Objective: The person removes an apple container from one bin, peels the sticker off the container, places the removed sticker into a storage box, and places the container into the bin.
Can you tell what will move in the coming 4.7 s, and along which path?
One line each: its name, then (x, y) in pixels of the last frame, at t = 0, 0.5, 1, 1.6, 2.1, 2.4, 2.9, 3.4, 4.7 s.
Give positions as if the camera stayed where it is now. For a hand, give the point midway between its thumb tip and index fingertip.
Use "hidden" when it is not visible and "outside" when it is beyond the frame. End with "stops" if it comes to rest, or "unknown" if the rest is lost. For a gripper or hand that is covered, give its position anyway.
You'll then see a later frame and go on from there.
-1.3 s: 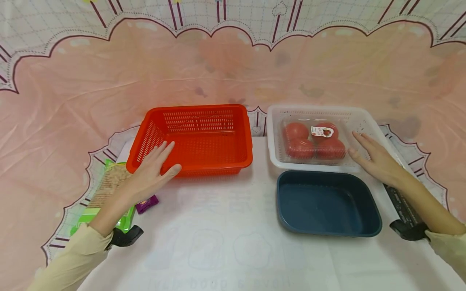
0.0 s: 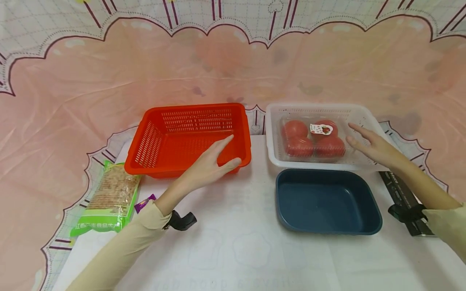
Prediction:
clear plastic container of red fruit: (314, 139) (314, 139) (314, 139) (314, 139) (314, 139) (313, 138) (315, 138) (321, 138) (325, 139)
left hand: (233, 146) (261, 148) (276, 149) stops

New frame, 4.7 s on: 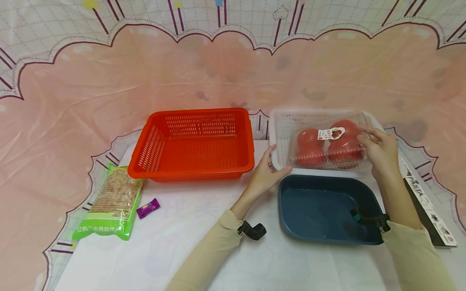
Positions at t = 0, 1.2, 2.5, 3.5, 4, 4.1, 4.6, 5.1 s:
clear plastic container of red fruit: (330, 145) (334, 139) (334, 136) (320, 137) (311, 137) (310, 137) (295, 141) (277, 149)
left hand: (278, 155) (278, 155) (275, 147) (283, 121) (278, 122) (277, 122) (264, 127) (245, 140)
right hand: (354, 130) (364, 133) (370, 131) (356, 131) (351, 131) (350, 131) (331, 138) (310, 148)

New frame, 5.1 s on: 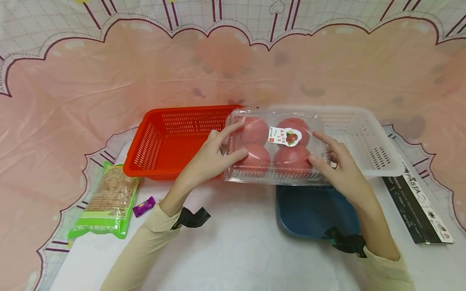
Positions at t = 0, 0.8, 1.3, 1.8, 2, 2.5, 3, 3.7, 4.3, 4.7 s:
clear plastic container of red fruit: (274, 146) (224, 184) (214, 207) (209, 214) stops
left hand: (241, 137) (190, 180) (181, 204) (182, 210) (180, 211) (180, 211) (180, 210) (175, 196) stops
right hand: (307, 146) (255, 184) (239, 203) (233, 210) (231, 211) (230, 212) (231, 211) (209, 203) (199, 199) (202, 200)

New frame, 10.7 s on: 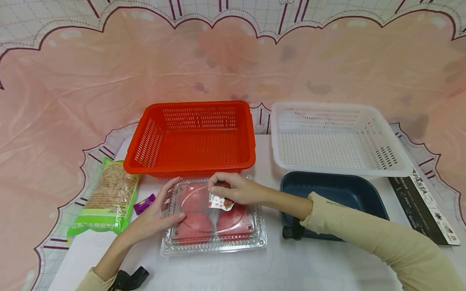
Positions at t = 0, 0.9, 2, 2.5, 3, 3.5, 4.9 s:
white fruit label sticker: (221, 202) (273, 207) (309, 212) stops
right hand: (207, 193) (256, 199) (294, 206) (292, 208) (291, 206) (294, 185) (238, 189)

